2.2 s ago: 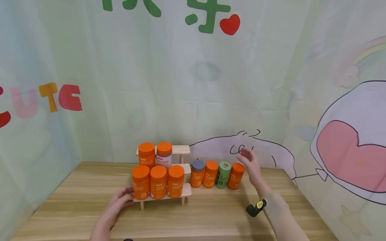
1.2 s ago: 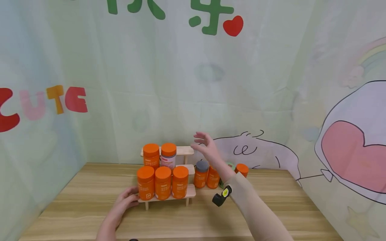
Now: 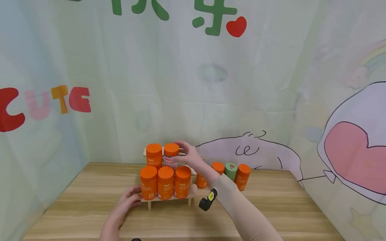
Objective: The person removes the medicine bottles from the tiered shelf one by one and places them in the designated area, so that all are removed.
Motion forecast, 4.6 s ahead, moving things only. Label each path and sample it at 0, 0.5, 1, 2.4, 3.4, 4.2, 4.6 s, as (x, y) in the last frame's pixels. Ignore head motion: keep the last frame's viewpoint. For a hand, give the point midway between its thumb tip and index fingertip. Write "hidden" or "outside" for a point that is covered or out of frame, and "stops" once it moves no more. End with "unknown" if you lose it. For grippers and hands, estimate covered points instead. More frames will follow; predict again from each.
white-label bottle with orange cap: (171, 155) (172, 156) (172, 155) (204, 156) (210, 176) (206, 185) (205, 185)
right hand: (166, 149) (164, 151) (165, 150) (197, 148) (203, 169) (199, 177) (198, 178)

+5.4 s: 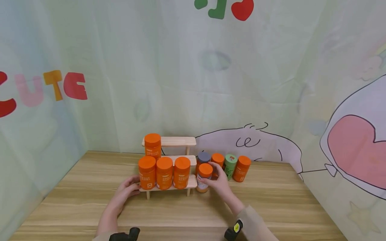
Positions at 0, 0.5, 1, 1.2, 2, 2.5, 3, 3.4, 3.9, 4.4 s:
small orange bottle: (153, 146) (153, 146) (153, 146) (153, 146) (153, 146) (154, 145) (154, 146) (154, 146) (158, 145) (171, 142)
right hand: (198, 169) (199, 156) (182, 142) (174, 138) (150, 138) (147, 140) (145, 143) (145, 143) (149, 141) (163, 135)

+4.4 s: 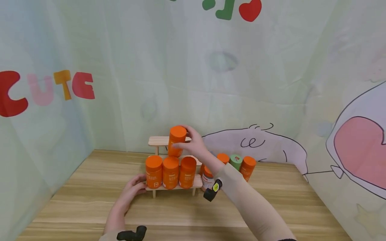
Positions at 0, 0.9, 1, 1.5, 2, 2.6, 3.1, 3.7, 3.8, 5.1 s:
small orange bottle: (177, 141) (210, 142) (213, 143) (226, 150) (230, 161) (227, 171) (226, 176) stops
right hand: (169, 134) (202, 135) (205, 136) (218, 143) (223, 153) (220, 164) (218, 169) (216, 170) (216, 170) (219, 158)

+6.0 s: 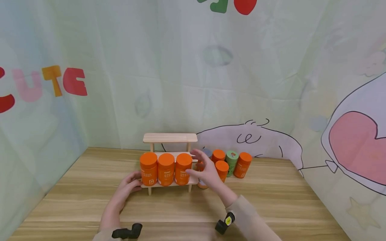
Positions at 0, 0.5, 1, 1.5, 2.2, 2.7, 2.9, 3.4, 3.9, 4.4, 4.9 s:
orange bottle: (183, 169) (183, 169) (183, 168) (183, 169) (191, 163) (212, 153) (222, 152) (239, 155) (237, 166) (236, 173) (234, 174)
right hand: (182, 158) (176, 160) (175, 161) (175, 161) (183, 155) (203, 146) (213, 144) (230, 147) (229, 158) (228, 166) (226, 167)

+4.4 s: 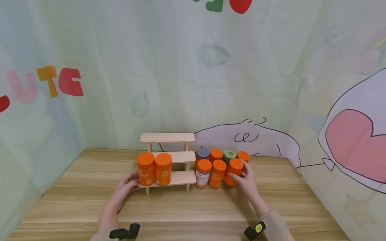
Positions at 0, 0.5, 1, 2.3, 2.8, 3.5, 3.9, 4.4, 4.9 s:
right hand: (226, 165) (224, 166) (223, 167) (227, 159) (216, 151) (187, 151) (171, 155) (160, 160) (156, 162)

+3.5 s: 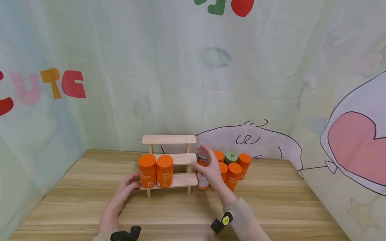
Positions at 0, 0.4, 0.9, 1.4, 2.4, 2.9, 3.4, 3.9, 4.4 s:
large orange bottle: (165, 171) (165, 171) (165, 171) (165, 172) (167, 171) (168, 171) (181, 164) (202, 153) (228, 150)
right hand: (189, 153) (172, 157) (162, 162) (158, 164) unknown

